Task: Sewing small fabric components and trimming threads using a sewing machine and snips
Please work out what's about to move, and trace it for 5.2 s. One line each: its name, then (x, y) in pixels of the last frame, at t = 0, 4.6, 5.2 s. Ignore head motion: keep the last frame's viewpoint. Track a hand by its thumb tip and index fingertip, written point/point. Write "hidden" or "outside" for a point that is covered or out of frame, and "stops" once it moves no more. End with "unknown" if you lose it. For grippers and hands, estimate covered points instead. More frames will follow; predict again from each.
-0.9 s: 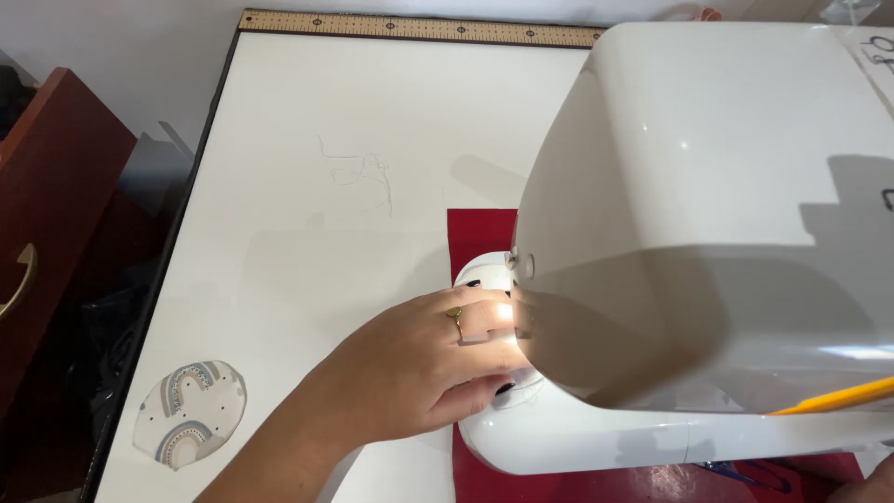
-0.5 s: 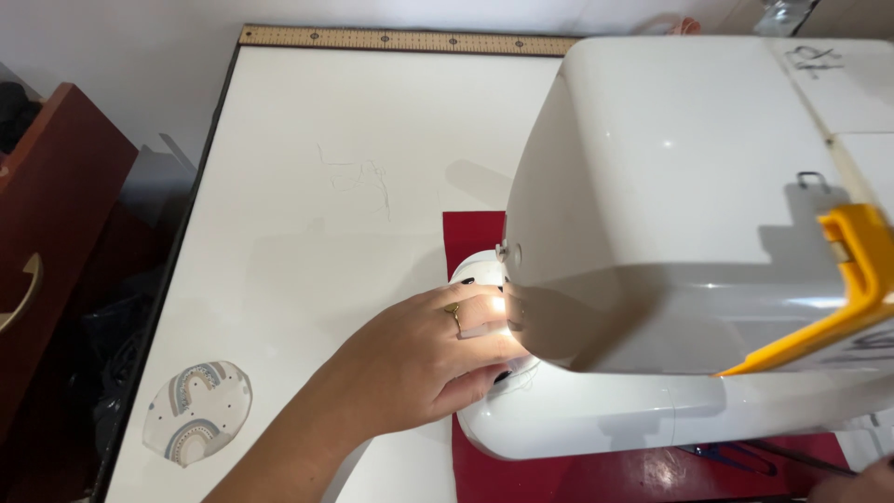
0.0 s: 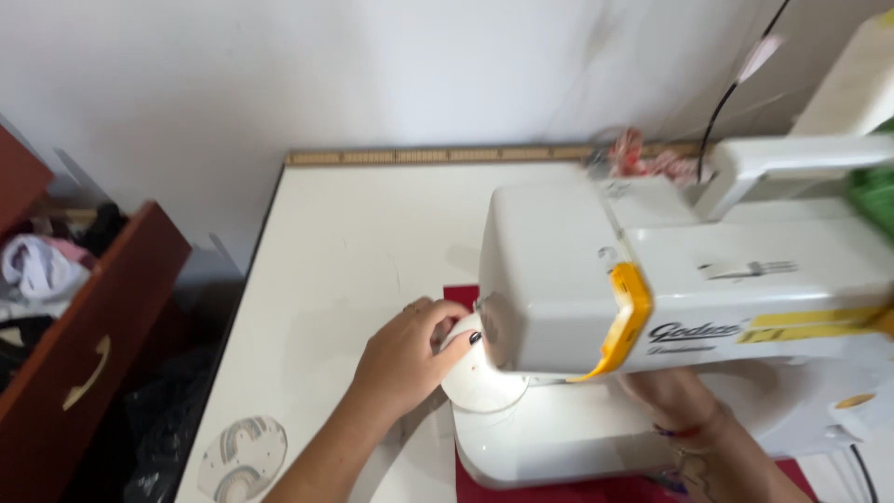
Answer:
round white fabric piece: (483, 374) (425, 496) outside
left hand: (467, 336)/(466, 324) outside (438, 483)/outside
right hand: (620, 344)/(605, 320) (812, 479)/(793, 458) (709, 491)/(704, 463)

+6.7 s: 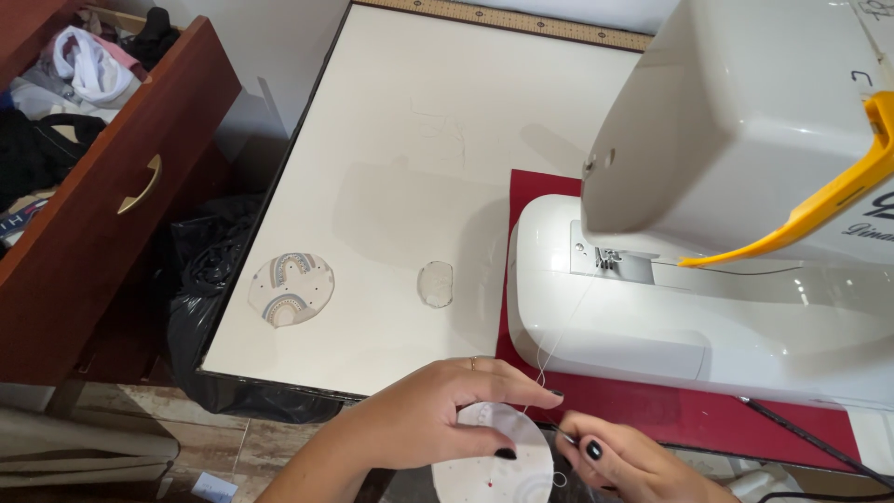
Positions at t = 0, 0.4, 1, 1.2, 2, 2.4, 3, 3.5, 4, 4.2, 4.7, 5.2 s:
round white fabric piece: (493, 461) (488, 459) (484, 455) (483, 455) (494, 483) outside outside outside outside outside stops
blue-handled thread snips: (570, 442) (553, 435) (546, 430) (543, 431) (581, 452) (631, 432) (657, 401) (637, 484) (613, 479) (610, 479) (628, 477) (606, 495)
red-headed sewing pin: (490, 482) (484, 485) (480, 484) (478, 482) (499, 501) outside outside outside outside outside outside outside
left hand: (508, 445)/(554, 403) (499, 442)/(552, 401) (502, 443)/(548, 398) (503, 441)/(546, 399) (487, 460)/(535, 409) (497, 479)/(539, 467) outside outside/(578, 462) outside/(593, 494) outside/(592, 494) outside/(595, 492) outside/(594, 481)
right hand: (575, 435)/(579, 470) (559, 434)/(560, 462) (558, 426)/(525, 418) (544, 427)/(530, 454) (539, 458)/(540, 462) (597, 432)/(582, 450) (617, 407)/(608, 424) outside/(642, 467) outside/(617, 469) outside/(612, 468) outside/(643, 460) outside/(632, 478)

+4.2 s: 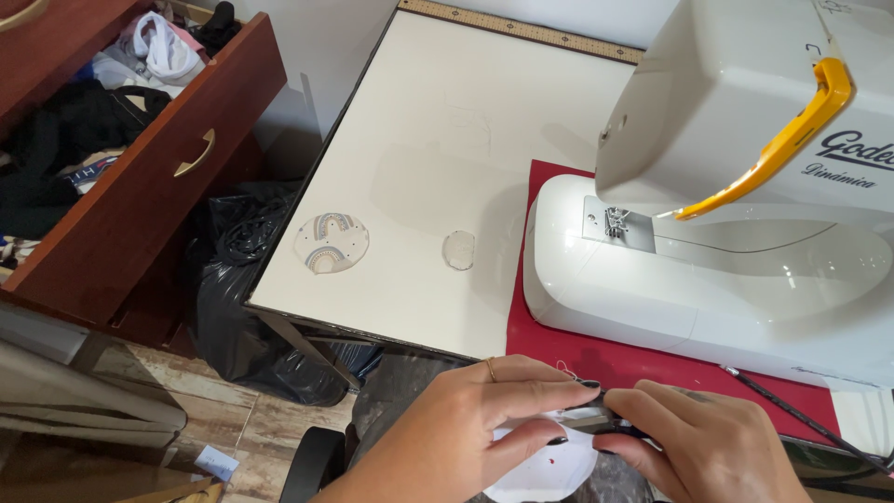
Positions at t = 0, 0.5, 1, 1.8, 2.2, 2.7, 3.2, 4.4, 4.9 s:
round white fabric piece: (542, 460) (546, 462) (547, 462) (549, 458) (523, 426) (550, 380) (573, 365) (560, 337) (544, 354)
blue-handled thread snips: (606, 419) (623, 417) (606, 421) (597, 414) (603, 407) (637, 395) (656, 372) hidden hidden
red-headed sewing pin: (552, 461) (555, 473) (557, 483) (552, 472) (532, 431) (562, 389) (583, 375) hidden hidden
left hand: (562, 431)/(592, 391) (558, 439)/(594, 392) (561, 441)/(594, 387) (557, 441)/(594, 388) (533, 397)/(563, 349) (512, 112)/(530, 89) (506, 343)/(557, 319) (532, 333)/(552, 323) (534, 366)/(536, 342)
right hand: (600, 442)/(609, 403) (621, 439)/(637, 396) (594, 434)/(627, 399) (583, 430)/(615, 404) (558, 433)/(558, 402) (594, 392)/(583, 390) (617, 374)/(609, 373) outside unknown

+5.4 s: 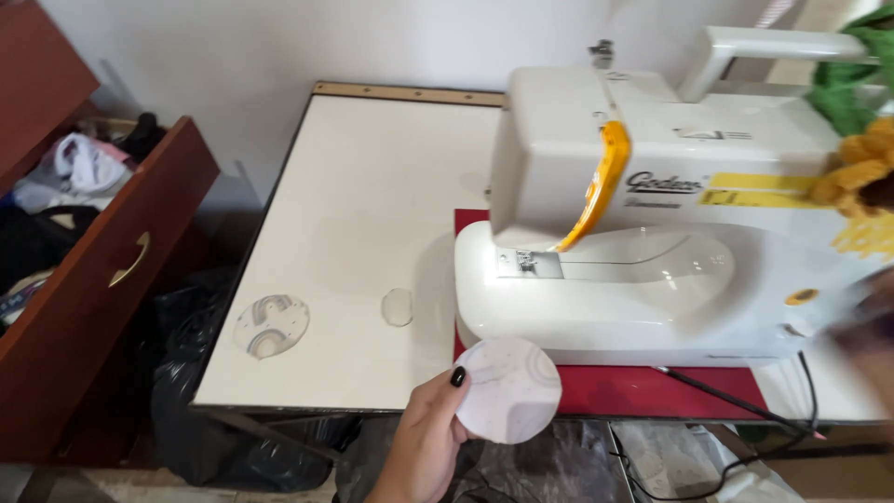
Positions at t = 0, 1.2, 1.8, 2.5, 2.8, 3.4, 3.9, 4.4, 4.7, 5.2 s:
round white fabric piece: (507, 390) (519, 420) (509, 391) (514, 375) (507, 368) (504, 354) (509, 370) (525, 390) (520, 392) (517, 378)
left hand: (460, 373)/(468, 413) (501, 426)/(518, 411) (483, 414)/(479, 408) (510, 430)/(520, 409) (499, 413)/(510, 399) (492, 392)/(513, 381) (516, 404)/(520, 406) (518, 411)/(530, 410) (521, 410)/(536, 410) (513, 395)/(512, 389)

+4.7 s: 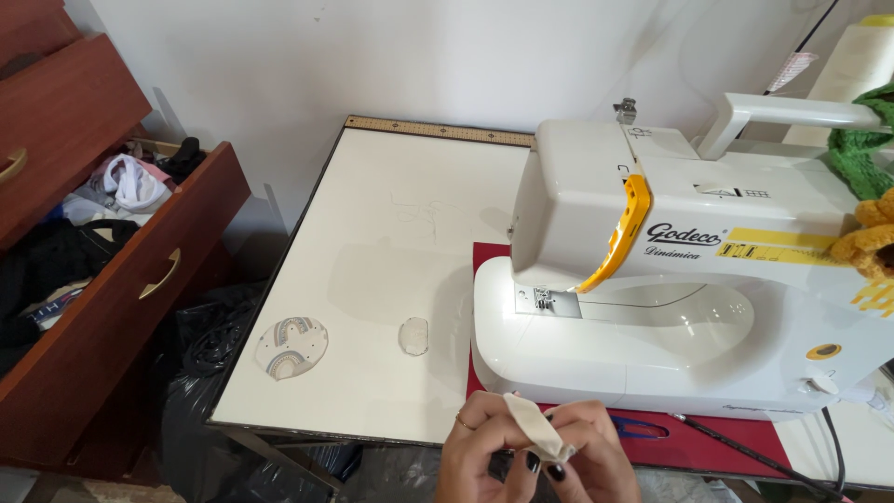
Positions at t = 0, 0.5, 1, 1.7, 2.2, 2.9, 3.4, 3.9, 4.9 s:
round white fabric piece: (538, 426) (535, 412) (547, 411) (539, 403) (556, 406) (567, 412) (558, 432) (554, 436) (568, 418)
left hand: (540, 444)/(553, 445) (532, 427)/(530, 422) (538, 418)/(555, 410) (546, 420)/(556, 407) (550, 431)/(554, 430) (561, 450)/(566, 447) (536, 437)/(526, 422) (542, 440)/(526, 424) (555, 440)/(561, 421)
right hand: (551, 461)/(540, 452) (556, 450)/(543, 446) (566, 449)/(557, 451) (569, 435)/(561, 441) (581, 427)/(572, 422) (584, 430)/(576, 412) (583, 454)/(570, 449) (580, 456)/(565, 448) (580, 461)/(565, 442)

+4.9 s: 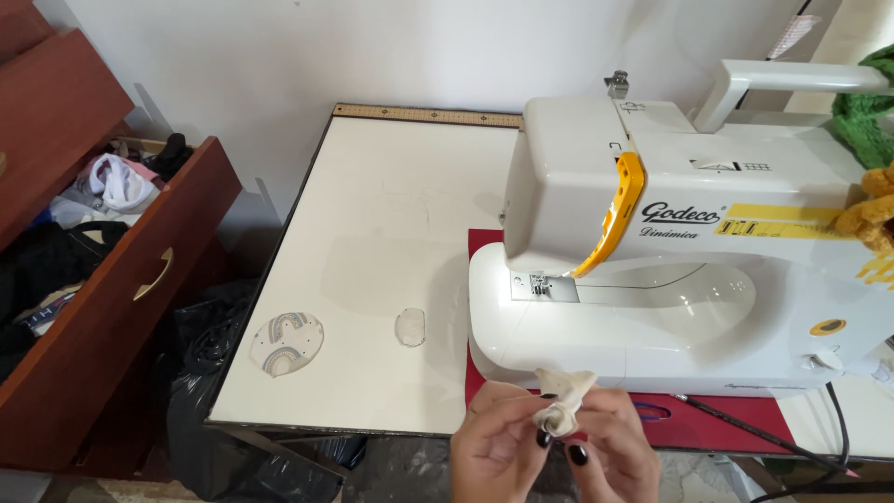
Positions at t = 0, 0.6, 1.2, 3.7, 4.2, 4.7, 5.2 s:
round white fabric piece: (562, 402) (556, 407) (577, 432) (565, 436) (574, 420) (576, 432) (558, 418)
left hand: (548, 425)/(554, 406) (526, 412)/(525, 402) (560, 428)/(553, 411) (535, 415)/(544, 409) (546, 430)/(549, 404) (581, 451)/(564, 419) (550, 434)/(515, 405)
right hand: (575, 445)/(560, 425) (580, 441)/(570, 436) (596, 443)/(606, 419) (586, 452)/(561, 448) (590, 442)/(595, 438) (590, 450)/(590, 445) (583, 436)/(581, 438)

